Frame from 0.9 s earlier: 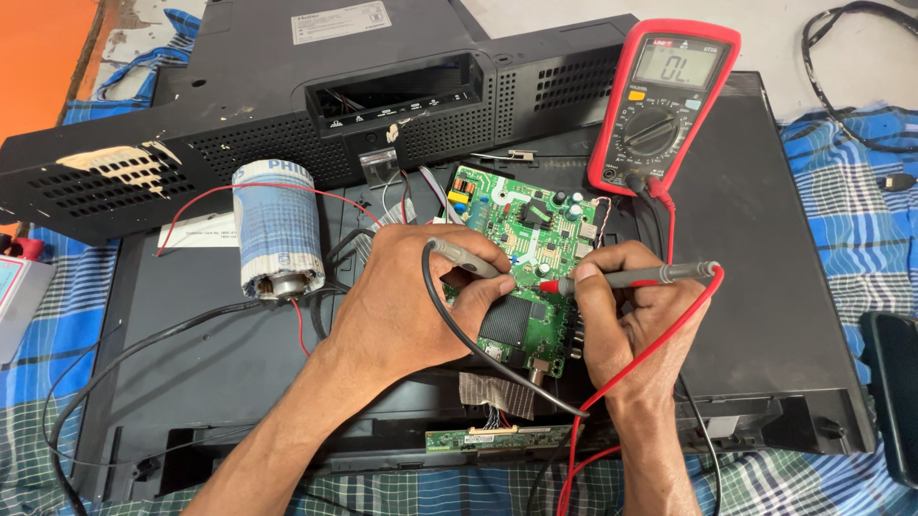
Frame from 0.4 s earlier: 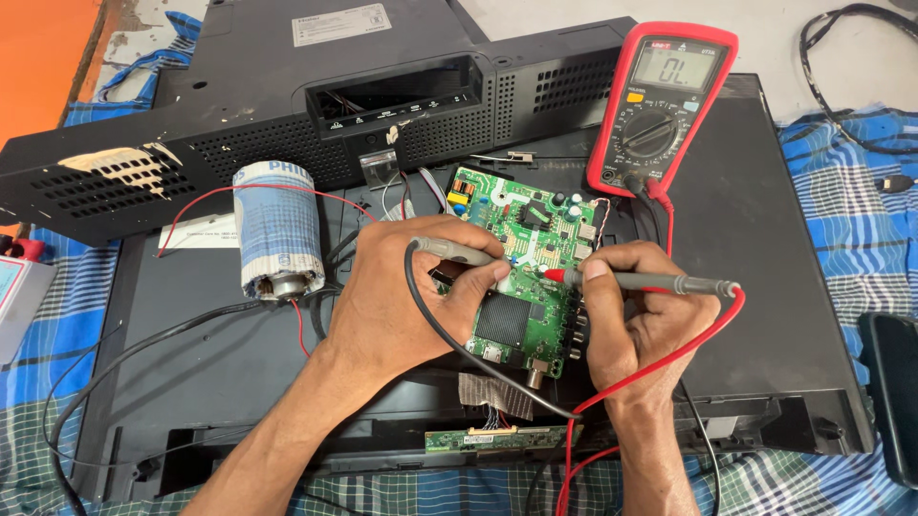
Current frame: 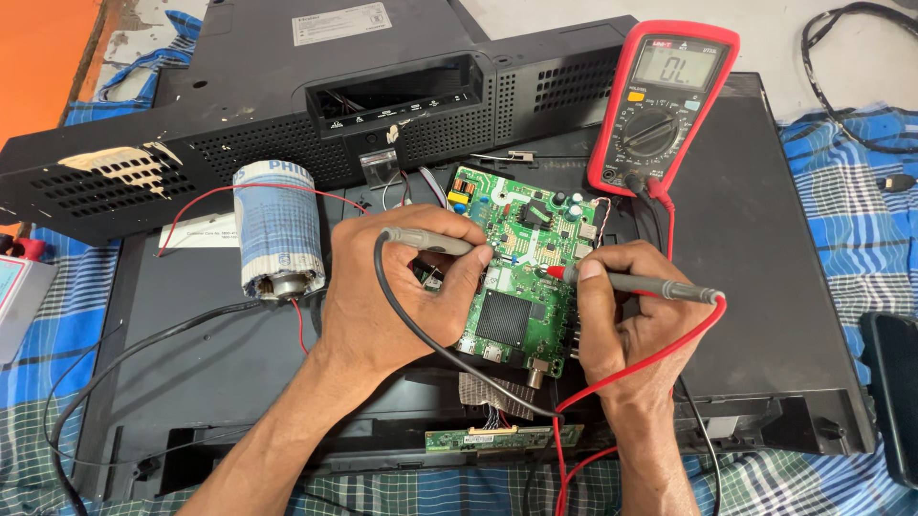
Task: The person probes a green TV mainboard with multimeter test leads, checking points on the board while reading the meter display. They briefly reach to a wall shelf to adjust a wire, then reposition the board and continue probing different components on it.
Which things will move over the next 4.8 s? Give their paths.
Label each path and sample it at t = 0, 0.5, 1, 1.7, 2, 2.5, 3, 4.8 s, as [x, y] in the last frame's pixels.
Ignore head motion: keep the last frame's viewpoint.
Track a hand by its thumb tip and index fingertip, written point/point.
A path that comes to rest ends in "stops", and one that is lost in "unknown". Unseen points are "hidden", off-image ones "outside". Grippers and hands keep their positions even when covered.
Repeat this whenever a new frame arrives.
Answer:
grey test probe with black lead: [435, 241] [437, 240] [436, 238] [442, 240] [450, 242] [452, 243] [453, 245] [464, 260]
grey test probe with red tip and red lead: [633, 284] [628, 285] [626, 280] [595, 269] [594, 269] [595, 268] [594, 268] hidden
right hand: [597, 260]/[588, 271] [589, 259]/[583, 270] [589, 255]/[581, 262] [553, 248]/[558, 248] stops

